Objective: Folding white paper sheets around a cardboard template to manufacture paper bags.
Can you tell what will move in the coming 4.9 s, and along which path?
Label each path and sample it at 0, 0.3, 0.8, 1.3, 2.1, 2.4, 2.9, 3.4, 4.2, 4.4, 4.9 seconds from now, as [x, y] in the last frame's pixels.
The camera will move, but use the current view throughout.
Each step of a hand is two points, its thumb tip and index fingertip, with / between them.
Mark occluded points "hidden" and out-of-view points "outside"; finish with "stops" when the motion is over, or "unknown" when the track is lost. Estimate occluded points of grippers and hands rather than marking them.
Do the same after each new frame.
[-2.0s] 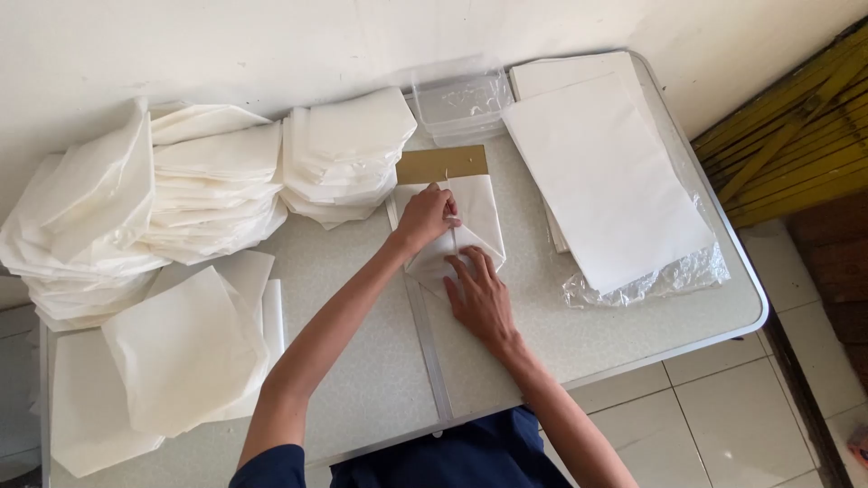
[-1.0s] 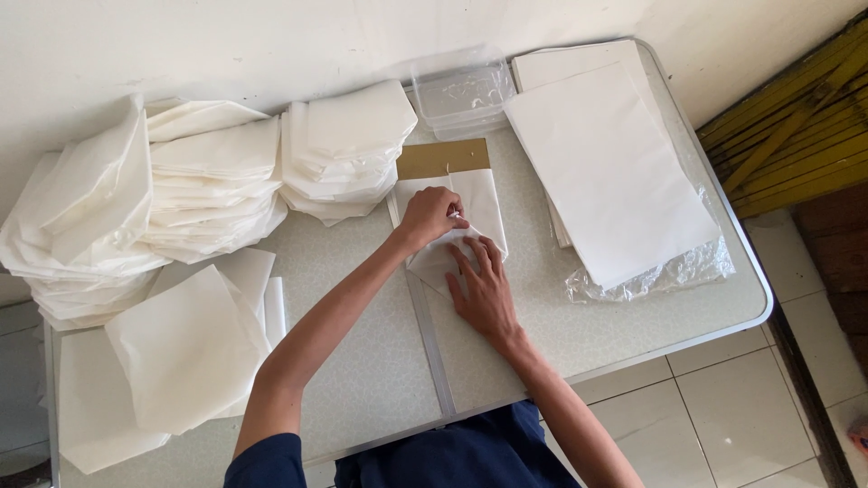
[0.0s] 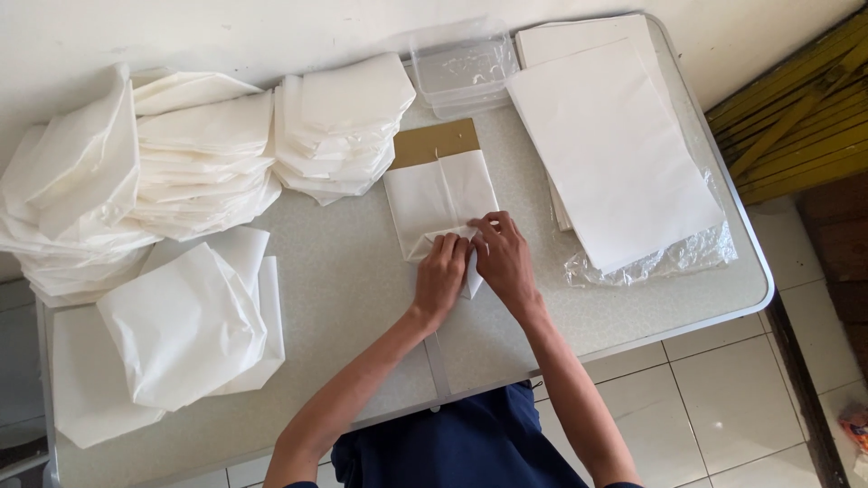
left hand: [469, 252]/[467, 249] [456, 253]/[461, 229] [457, 256]/[441, 231] [452, 256]/[449, 249] [453, 250]/[453, 235] [454, 250]/[455, 234] [455, 250]/[455, 234] [455, 248]/[453, 233] [452, 264]/[445, 259] [443, 269]/[444, 262] [460, 273]/[449, 263]
right hand: [478, 240]/[472, 227] [467, 240]/[467, 223] [458, 243]/[467, 225] [469, 246]/[471, 242] [470, 258]/[472, 234] [464, 303]/[464, 293] [463, 274]/[458, 271] [457, 246]/[458, 246] [463, 254]/[465, 250] [465, 256]/[468, 251] [473, 254]/[476, 239]

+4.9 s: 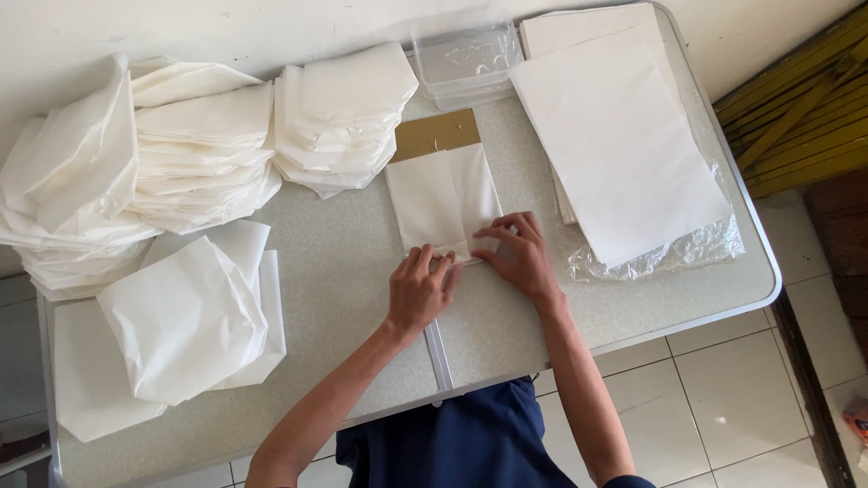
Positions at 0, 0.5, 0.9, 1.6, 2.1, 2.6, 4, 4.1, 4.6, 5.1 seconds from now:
gold cardboard template: [446, 183] [446, 190] [462, 206] [408, 121] [416, 127] [414, 130] [404, 141] [405, 141] [413, 131] [402, 127]
white folded paper bag: [446, 205] [447, 212] [461, 230] [414, 147] [420, 158] [418, 156] [409, 166] [410, 166] [419, 159] [412, 157]
left hand: [462, 267]/[451, 258] [447, 258]/[397, 233] [450, 281]/[401, 236] [390, 211]/[385, 200] [382, 210]/[385, 209] [371, 207]/[383, 207] [361, 212]/[376, 209] [364, 210]/[368, 196] [401, 224]/[394, 218] [407, 227]/[398, 219]
right hand: [475, 249]/[478, 234] [472, 257]/[505, 222] [484, 281]/[521, 248] [471, 188]/[467, 173] [461, 194]/[457, 176] [458, 202]/[455, 181] [441, 219]/[456, 167] [443, 217]/[458, 169] [453, 205]/[450, 188] [458, 203]/[448, 201]

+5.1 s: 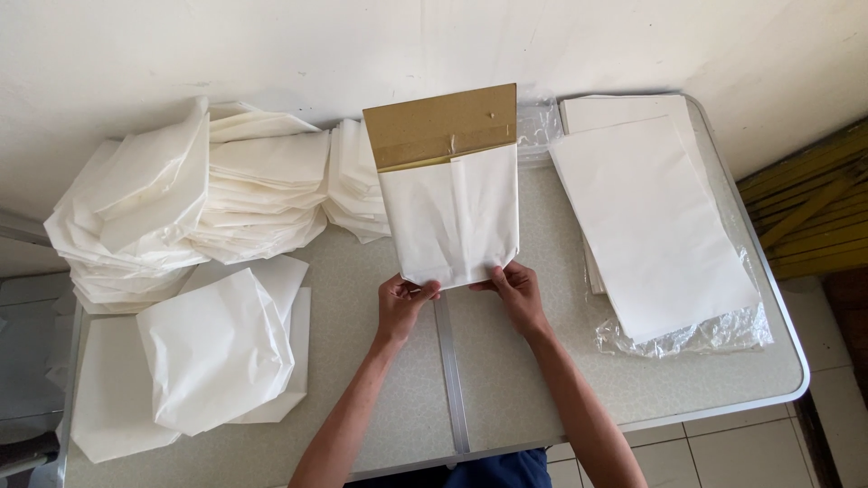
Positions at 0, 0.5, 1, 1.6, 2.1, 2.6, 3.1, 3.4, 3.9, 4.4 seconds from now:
gold cardboard template: [448, 190] [440, 192] [447, 195] [416, 220] [435, 249] [433, 248] [404, 242] [303, 244] [468, 310] [490, 297]
white folded paper bag: [453, 218] [451, 219] [455, 220] [446, 234] [459, 248] [454, 248] [489, 240] [498, 222] [561, 198] [567, 195]
left hand: [442, 285]/[433, 275] [442, 280]/[437, 273] [446, 283]/[442, 278] [458, 295]/[450, 276] [385, 266]/[374, 252] [375, 261]/[366, 252] [325, 254]/[324, 240] [206, 239]/[204, 242] [452, 258]/[404, 229] [461, 255]/[448, 228]
right hand: [492, 266]/[482, 262] [505, 258]/[484, 259] [523, 255]/[504, 257] [491, 266]/[486, 261] [518, 250]/[510, 248] [513, 248]/[506, 255] [538, 242]/[533, 250] [551, 237]/[543, 250] [602, 245]/[589, 251] [607, 253]/[599, 255]

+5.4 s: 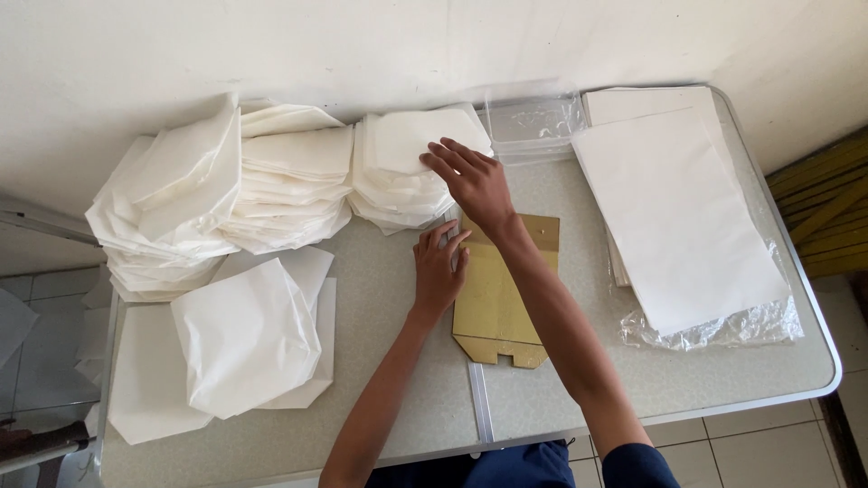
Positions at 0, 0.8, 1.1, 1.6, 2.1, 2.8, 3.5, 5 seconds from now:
white folded paper bag: [425, 140] [424, 138] [410, 143] [410, 143] [421, 171] [256, 311] [236, 319] [228, 317]
thick bunch of white paper bags: [414, 157] [414, 157] [408, 158] [409, 157] [426, 176] [263, 315] [241, 328] [274, 346]
thin bunch of white paper bags: hidden hidden hidden hidden hidden [403, 176] [403, 176] [427, 164]
left hand: [465, 249]/[471, 232] [464, 249]/[469, 232] [462, 250]/[469, 235] [414, 243]/[427, 234] [329, 241]/[362, 227] [253, 328]/[205, 309] [238, 330]/[177, 295] [405, 210]/[397, 206]
right hand: [437, 160]/[425, 159] [490, 116]/[462, 160] [440, 137]/[459, 155] [430, 150]/[450, 149] [458, 196]/[472, 162] [317, 293]/[324, 268] [277, 286]/[296, 271] [452, 178]/[467, 168]

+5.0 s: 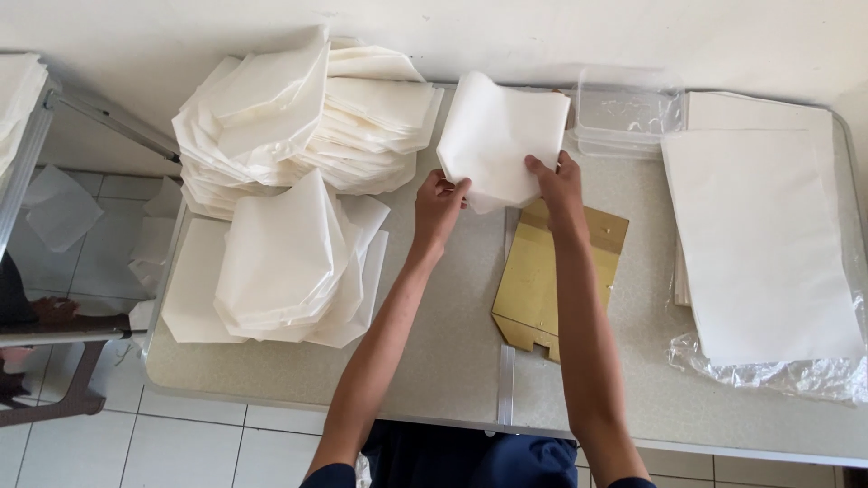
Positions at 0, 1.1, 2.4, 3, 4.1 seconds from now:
gold cardboard template: [560, 281] [560, 281] [573, 276] [563, 285] [512, 222]
thin bunch of white paper bags: [502, 138] [275, 250] [271, 240] stops
flat white paper sheet: [759, 244] [759, 244] [759, 244] [763, 236] [511, 241]
left hand: [470, 181]/[461, 176] [244, 303]/[193, 293] [621, 232]/[609, 210] [630, 231]/[605, 227] [555, 143]/[528, 141]
right hand: [525, 157]/[541, 150] [312, 255]/[337, 214] [693, 236]/[719, 225] [742, 214]/[741, 225] [617, 222]/[568, 195]

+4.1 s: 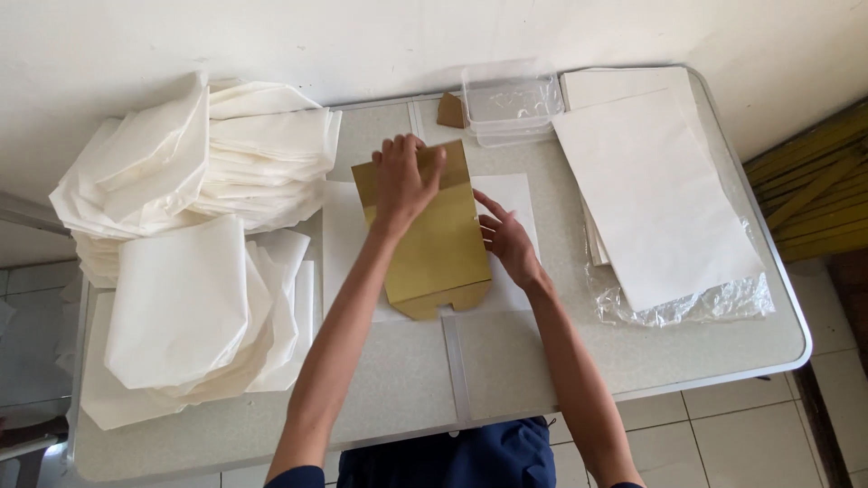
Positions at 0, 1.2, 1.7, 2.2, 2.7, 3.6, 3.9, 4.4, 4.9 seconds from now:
flat white paper sheet: [431, 248] [433, 283] [428, 276] [431, 268] stops
left hand: [445, 149]/[424, 151] [402, 246]/[381, 240] [402, 248]/[383, 222] [406, 255]/[385, 224] [408, 257]/[386, 224] [407, 263]/[388, 232] [408, 263]/[388, 233] [407, 265]/[388, 235] [466, 287]/[465, 243]
right hand: [516, 210]/[474, 193] [479, 227]/[485, 208] [477, 225]/[482, 212] [478, 224]/[485, 216] [478, 222]/[484, 208] [476, 224]/[483, 210] stops

